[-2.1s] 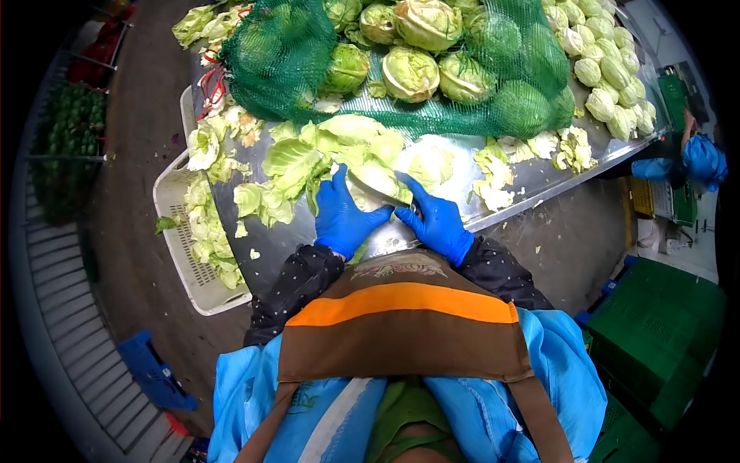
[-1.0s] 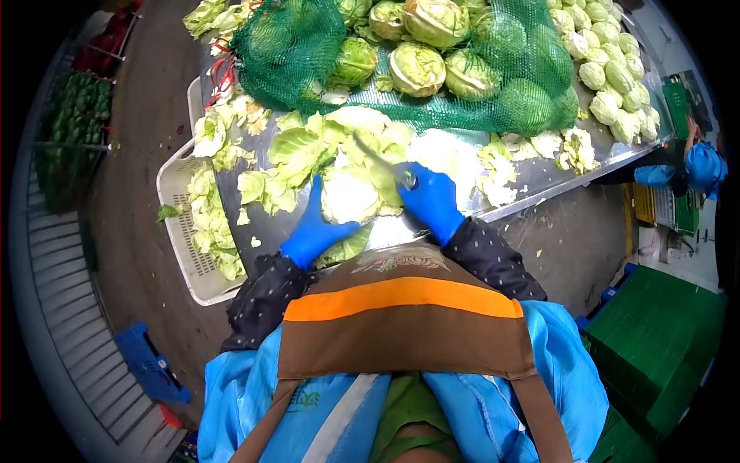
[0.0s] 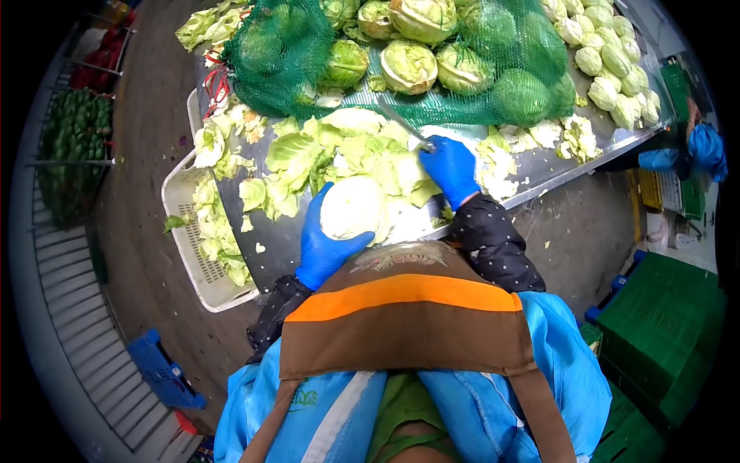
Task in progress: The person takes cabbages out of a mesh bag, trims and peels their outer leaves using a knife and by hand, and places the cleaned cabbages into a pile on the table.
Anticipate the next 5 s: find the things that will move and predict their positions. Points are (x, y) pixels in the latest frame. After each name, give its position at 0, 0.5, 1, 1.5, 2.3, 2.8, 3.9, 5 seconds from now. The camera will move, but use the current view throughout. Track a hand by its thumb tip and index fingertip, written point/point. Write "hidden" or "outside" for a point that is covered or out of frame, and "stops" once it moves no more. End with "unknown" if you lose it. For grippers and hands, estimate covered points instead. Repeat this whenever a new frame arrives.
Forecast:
large pale cabbage: (353, 210) (342, 205) (339, 217) (362, 205) (365, 182) (367, 179) (346, 196) (340, 190)
curved knife: (409, 128) (413, 162) (427, 132) (411, 153) (396, 192) (402, 158) (360, 147) (420, 166)
left hand: (370, 234)/(334, 187) (325, 209)/(342, 194) (285, 207)/(340, 188) (364, 252)/(330, 153) (383, 206)/(340, 159) (384, 200)/(343, 153) (365, 227)/(322, 165) (368, 208)/(313, 168)
right hand: (419, 147)/(424, 143) (391, 176)/(388, 168) (400, 170)/(399, 161) (412, 183)/(378, 169) (412, 208)/(406, 190) (407, 171)/(407, 167) (374, 170)/(381, 162) (417, 192)/(410, 196)

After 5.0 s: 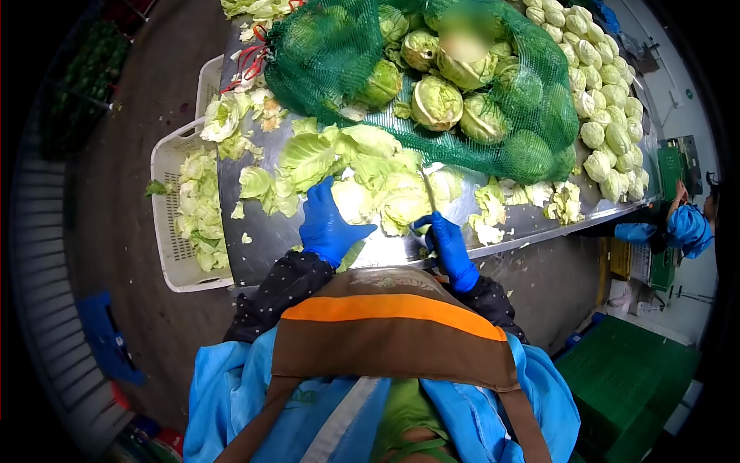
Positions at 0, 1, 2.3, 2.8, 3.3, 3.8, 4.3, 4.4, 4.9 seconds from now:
large pale cabbage: (350, 203) (323, 202) (366, 197) (370, 220) (351, 201) (364, 205) (374, 195) stops
curved knife: (430, 199) (433, 144) (406, 175) (403, 190) (453, 179) (402, 218) (384, 207) stops
left hand: (372, 226)/(330, 174) (294, 213)/(312, 197) (323, 226)/(314, 193) (315, 189)/(274, 135) (319, 204)/(343, 183) (382, 232)/(350, 177) (388, 212)/(374, 183) (386, 208)/(369, 180) (381, 210)/(356, 174)
right hand: (423, 222)/(413, 224) (417, 164)/(434, 139) (404, 181)/(372, 187) (402, 192)/(379, 208) (430, 193)/(416, 182) (386, 223)/(390, 203) (389, 218)/(401, 186) (385, 212)/(400, 183) (387, 213)/(397, 179)

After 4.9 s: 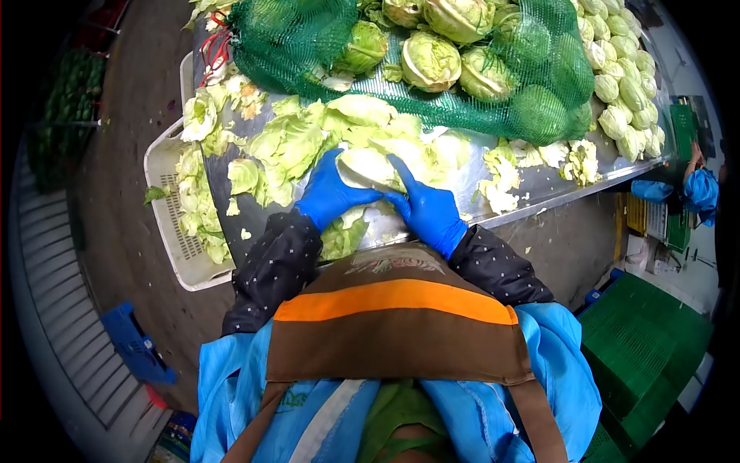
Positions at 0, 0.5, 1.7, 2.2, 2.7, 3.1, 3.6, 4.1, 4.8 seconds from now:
large pale cabbage: (364, 172) (365, 172) (372, 178) (369, 175) (389, 207) (388, 204) (407, 175) (360, 260) (395, 257)
curved knife: (377, 185) (390, 149) (418, 160) (430, 155) (421, 157) (420, 158) (467, 157) (443, 232) (581, 191)
left hand: (378, 191)/(347, 152) (381, 191)/(347, 147) (356, 214)/(361, 186) (401, 229)/(319, 131) (358, 216)/(367, 185) (356, 207)/(356, 203) (296, 184)/(354, 223) (363, 301)/(351, 190) (410, 280)/(384, 198)
right hand: (385, 194)/(392, 155) (383, 169)/(392, 144) (406, 185)/(383, 171) (425, 177)/(394, 155) (430, 173)/(378, 173) (421, 169)/(378, 168) (443, 194)/(417, 142) (441, 230)/(433, 222) (473, 229)/(458, 178)

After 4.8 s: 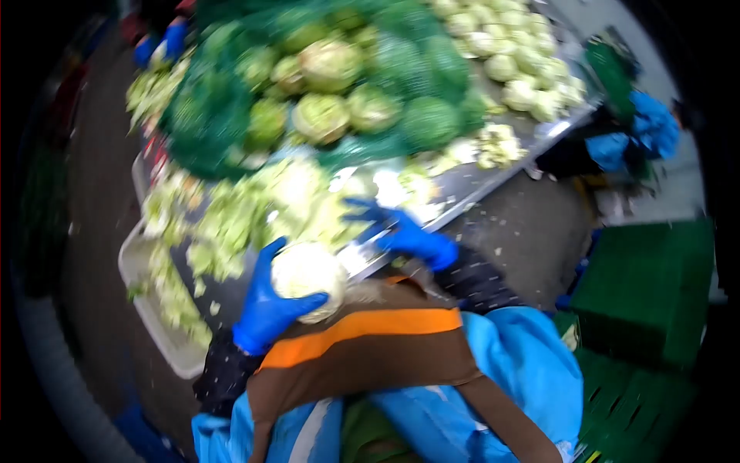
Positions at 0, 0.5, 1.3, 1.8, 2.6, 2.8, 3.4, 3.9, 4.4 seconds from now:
large pale cabbage: (308, 281) (534, 109) (499, 33) hidden hidden hidden hidden hidden hidden
curved knife: (485, 169) (533, 140) (511, 13) (470, 54) (396, 235) (382, 230) (321, 253) (317, 247) (313, 241)
small green cabbage: (266, 124) (266, 124) (266, 124) (266, 124) (274, 116) (256, 119) (289, 260) (292, 259) (299, 250)
heap of loose cabbage leaves: (260, 208) (260, 208) (267, 229) (252, 233) (170, 288) stops
left hand: (323, 296)/(289, 238) (372, 205)/(355, 175) (380, 201)/(367, 170) (322, 219)/(311, 194) (273, 113)/(272, 98) (262, 142)/(246, 103) (306, 275)/(269, 259) (306, 271)/(269, 251) (314, 264)/(275, 231)
right hand: (368, 240)/(347, 204) (554, 117)/(534, 104) (499, 23)/(514, 20) (463, 51)/(455, 44) (363, 245)/(357, 238) (358, 266)/(354, 249) (332, 260)/(325, 248) (314, 242)/(314, 236) (330, 252)/(325, 240)

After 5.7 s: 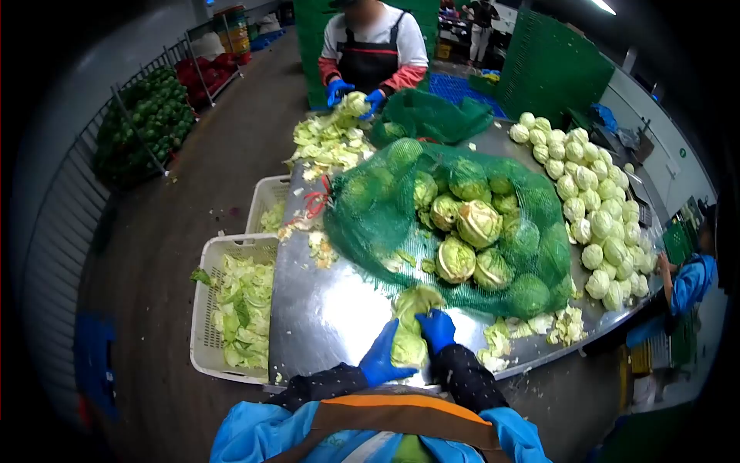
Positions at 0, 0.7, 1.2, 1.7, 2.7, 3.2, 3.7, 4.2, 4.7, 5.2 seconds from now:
curved knife: hidden (439, 328) (426, 326) (429, 337) (428, 321) (427, 313) (415, 326) (425, 344) (411, 335) (425, 343)
small green cabbage: (407, 345) (397, 333) (393, 341) (394, 337) (400, 343) (393, 357) (382, 346) (392, 348) (392, 353) (377, 348)
left hand: (414, 369)/(395, 322) (405, 351)/(383, 315) (405, 346)/(377, 329) (402, 338)/(380, 328) (406, 352)/(391, 326) (395, 374)/(382, 329) (360, 361)/(358, 356) (398, 368)/(382, 325) (401, 372)/(380, 325) (383, 361)/(366, 344)
right hand: (416, 319)/(428, 317) (418, 340)/(418, 337) (424, 342)/(419, 335) (420, 334)/(419, 335) (417, 335)/(421, 321) (422, 315)/(429, 308) (401, 350)/(401, 331) (412, 350)/(418, 326) (410, 346)/(415, 333) (402, 351)/(415, 319)

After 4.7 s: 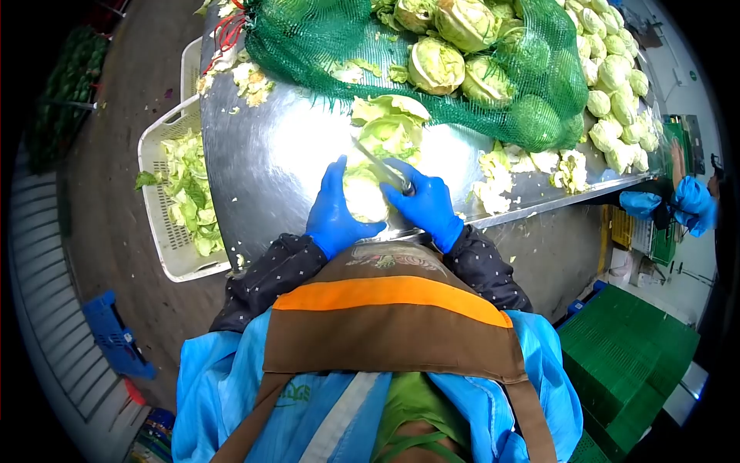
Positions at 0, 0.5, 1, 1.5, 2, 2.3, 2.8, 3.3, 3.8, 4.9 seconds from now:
curved knife: (386, 169) (409, 180) (418, 169) (388, 198) (385, 185) (399, 187) (397, 144) (393, 158) (363, 172) (401, 159)
small green cabbage: (364, 198) (341, 195) (376, 192) (370, 195) (379, 181) (382, 184) (377, 189) (326, 201) (350, 200) (352, 191)
left hand: (380, 224)/(340, 161) (353, 213)/(327, 191) (312, 204)/(300, 193) (384, 220)/(338, 163) (396, 205)/(359, 150) (396, 208)/(353, 146) (381, 224)/(353, 144) (340, 220)/(312, 184) (355, 218)/(339, 174) (320, 194)/(348, 181)
right hand: (387, 185)/(391, 166) (377, 196)/(390, 145) (394, 215)/(392, 172) (390, 219)/(401, 170) (391, 199)/(402, 170) (396, 181)/(404, 161) (403, 168)/(408, 163) (401, 177)/(406, 174) (364, 196)/(370, 177) (389, 185)/(373, 174)

